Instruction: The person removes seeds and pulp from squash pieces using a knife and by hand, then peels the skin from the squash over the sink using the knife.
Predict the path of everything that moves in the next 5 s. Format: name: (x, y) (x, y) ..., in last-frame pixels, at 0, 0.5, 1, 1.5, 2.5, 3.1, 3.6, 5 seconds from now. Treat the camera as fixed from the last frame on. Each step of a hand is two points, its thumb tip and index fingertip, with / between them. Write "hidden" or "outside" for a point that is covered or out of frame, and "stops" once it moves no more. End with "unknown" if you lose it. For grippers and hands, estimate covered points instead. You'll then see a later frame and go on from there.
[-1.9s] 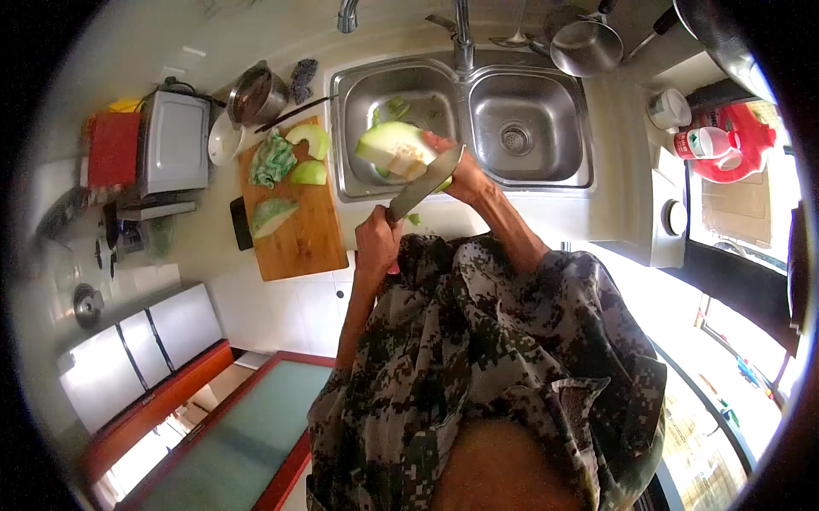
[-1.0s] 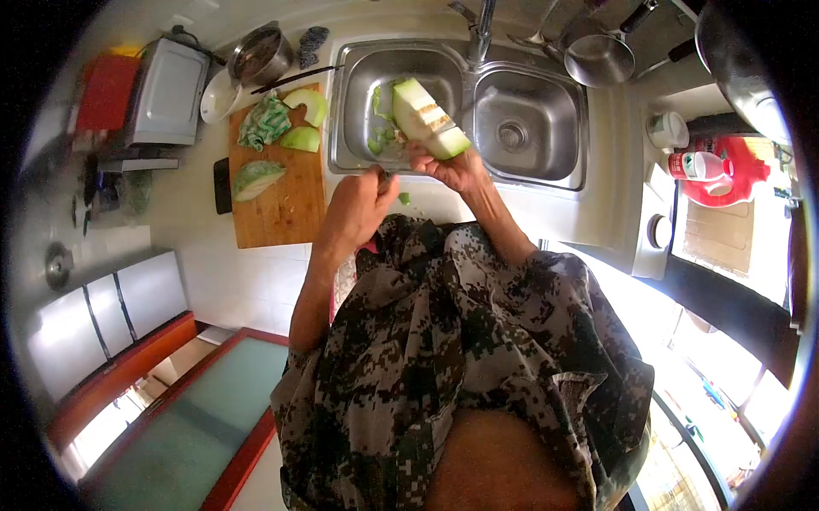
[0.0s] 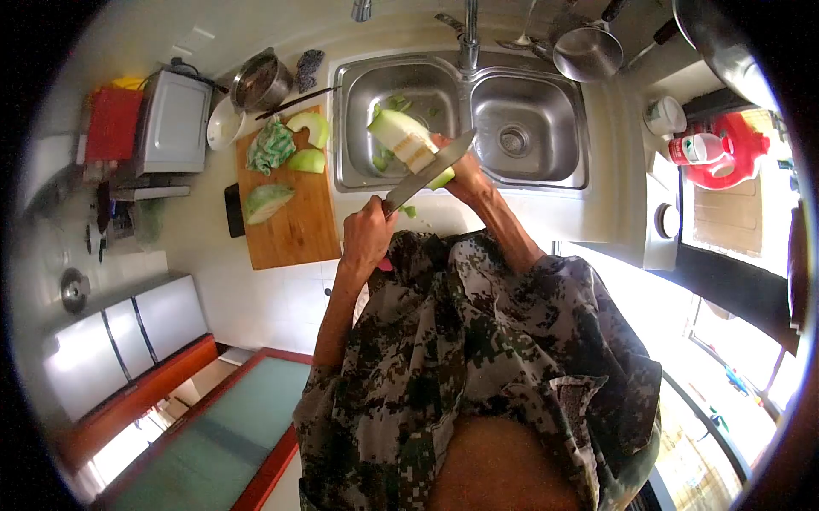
large kitchen knife with wooden handle: (420, 179) (425, 203) (418, 193) (416, 187) (381, 155) (382, 161) (394, 153) (408, 164)
pale green squash slice: (407, 143) (400, 164) (398, 156) (397, 166) (409, 172) (408, 180) (409, 179) (426, 175)
left hand: (396, 214)/(382, 212) (398, 227)/(386, 218) (396, 224)/(384, 220) (400, 213)/(389, 214) (368, 204)/(361, 207) (369, 212)/(361, 212) (377, 202)/(370, 197) (394, 205)/(381, 212)
right hand: (435, 133)/(417, 142) (424, 160)/(413, 158) (427, 146)/(414, 153) (432, 141)/(414, 163) (429, 152)/(411, 162) (423, 159)/(409, 171) (422, 164)/(405, 177) (431, 159)/(418, 174)

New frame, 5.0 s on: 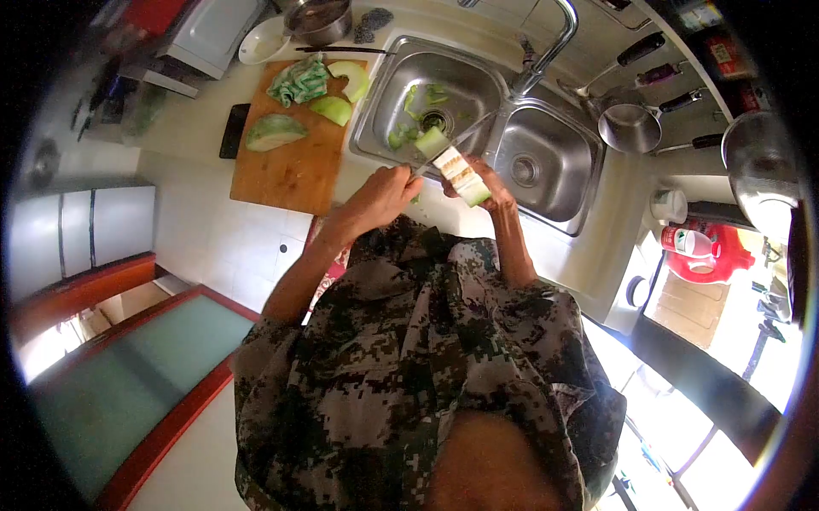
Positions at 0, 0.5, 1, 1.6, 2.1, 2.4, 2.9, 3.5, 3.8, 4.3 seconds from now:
large kitchen knife with wooden handle: (445, 149) (356, 139) (319, 154) stops
pale green squash slice: (453, 167) (456, 149) (467, 145) (425, 123) (429, 120) (431, 112) (437, 112) (430, 105) (412, 107) (405, 111)
whitish chunk of squash pulp with seeds: hidden hidden hidden hidden hidden hidden hidden (425, 140) (446, 135) (438, 120)
left hand: (420, 182)/(402, 184) (362, 165)/(352, 166) (358, 171)/(343, 153) (427, 141)/(418, 128) (426, 134)/(407, 114) (429, 122)/(413, 107) (438, 118)/(423, 107) (410, 109)/(430, 113) (393, 112)/(410, 116) (408, 132)/(385, 117)
right hand: (464, 154)/(446, 163) (460, 152)/(442, 155) (467, 144)/(444, 141) (438, 130)/(425, 125) (437, 120)/(428, 122) (437, 113)/(428, 113) (443, 112)/(433, 113) (456, 115)/(444, 112) (476, 108)/(460, 109) (446, 123)/(423, 127)

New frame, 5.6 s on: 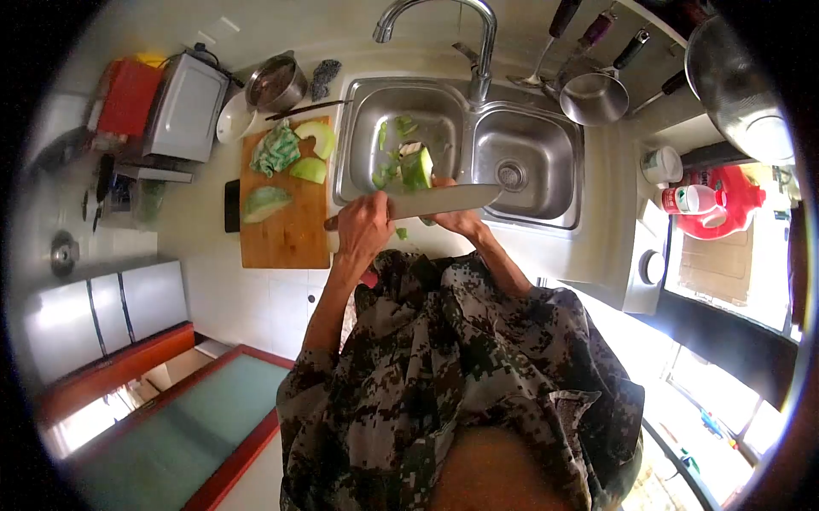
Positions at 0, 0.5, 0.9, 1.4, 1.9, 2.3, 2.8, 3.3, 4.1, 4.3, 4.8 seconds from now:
large kitchen knife with wooden handle: (420, 203) (429, 198) (419, 183) (419, 184) (423, 188) (399, 168) (422, 185) (397, 165) (411, 180) stops
pale green squash slice: (417, 174) (432, 171) (430, 163) (437, 168) (436, 173) (435, 180) (435, 182) (430, 181) (429, 188) (436, 187) (433, 173)
left hand: (387, 209)/(381, 206) (401, 190)/(394, 193) (394, 185)/(387, 179) (388, 189)/(382, 184) (395, 193)/(394, 184) (374, 184)/(368, 182) (392, 197)/(389, 189) (371, 187)/(363, 187) (389, 194)/(383, 191) (396, 192)/(389, 189) (381, 177)/(380, 182)
right hand: (421, 209)/(424, 201) (435, 203)/(439, 185) (416, 201)/(418, 184) (425, 203)/(428, 187) (424, 204)/(423, 187) (429, 212)/(434, 198) (429, 211)/(429, 190) (431, 222)/(432, 199) (433, 219)/(439, 201) (440, 220)/(446, 202) (435, 198)/(433, 173)

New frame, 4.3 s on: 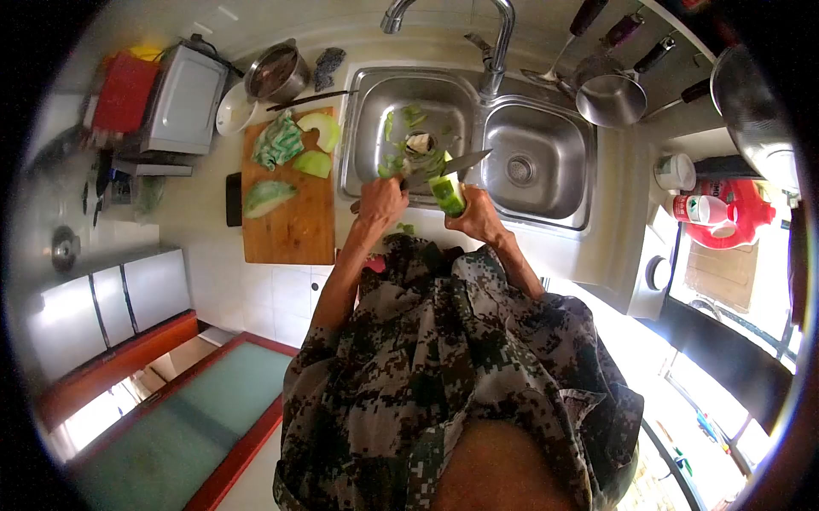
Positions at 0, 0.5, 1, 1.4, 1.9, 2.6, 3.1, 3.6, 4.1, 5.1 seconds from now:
large kitchen knife with wooden handle: (425, 175) (424, 178) (415, 164) (418, 163) (422, 183) (418, 182) (412, 167) (383, 204) (380, 205) (359, 191)
pale green squash slice: (445, 187) (444, 173) (434, 153) (439, 161) (440, 176) (436, 181) (440, 178) (455, 168) (453, 166) (438, 175)
left hand: (404, 189)/(397, 186) (389, 175)/(387, 181) (388, 167)/(383, 170) (392, 168)/(383, 170) (390, 190)/(385, 190) (386, 190)/(382, 188) (391, 195)/(380, 194) (351, 219)/(345, 215) (348, 220)/(343, 220) (325, 200)/(320, 198)
right hand: (448, 220)/(456, 202) (445, 201)/(443, 173) (426, 181)/(425, 157) (431, 189)/(432, 170) (434, 201)/(434, 178) (432, 204)/(429, 180) (436, 204)/(440, 189) (444, 193)/(451, 179) (441, 189)/(455, 176) (436, 200)/(440, 182)

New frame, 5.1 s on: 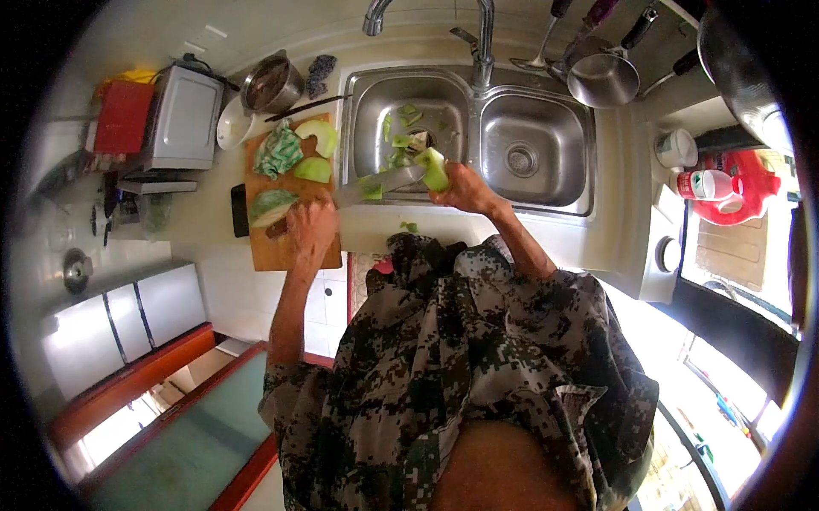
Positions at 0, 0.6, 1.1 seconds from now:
large kitchen knife with wooden handle: (357, 193) (350, 187) (330, 175)
left hand: (324, 204)/(319, 203) (323, 200)/(317, 191) (299, 170)/(297, 173)
right hand: (433, 195)/(436, 178) (435, 196)/(438, 180) (431, 207)/(430, 197)

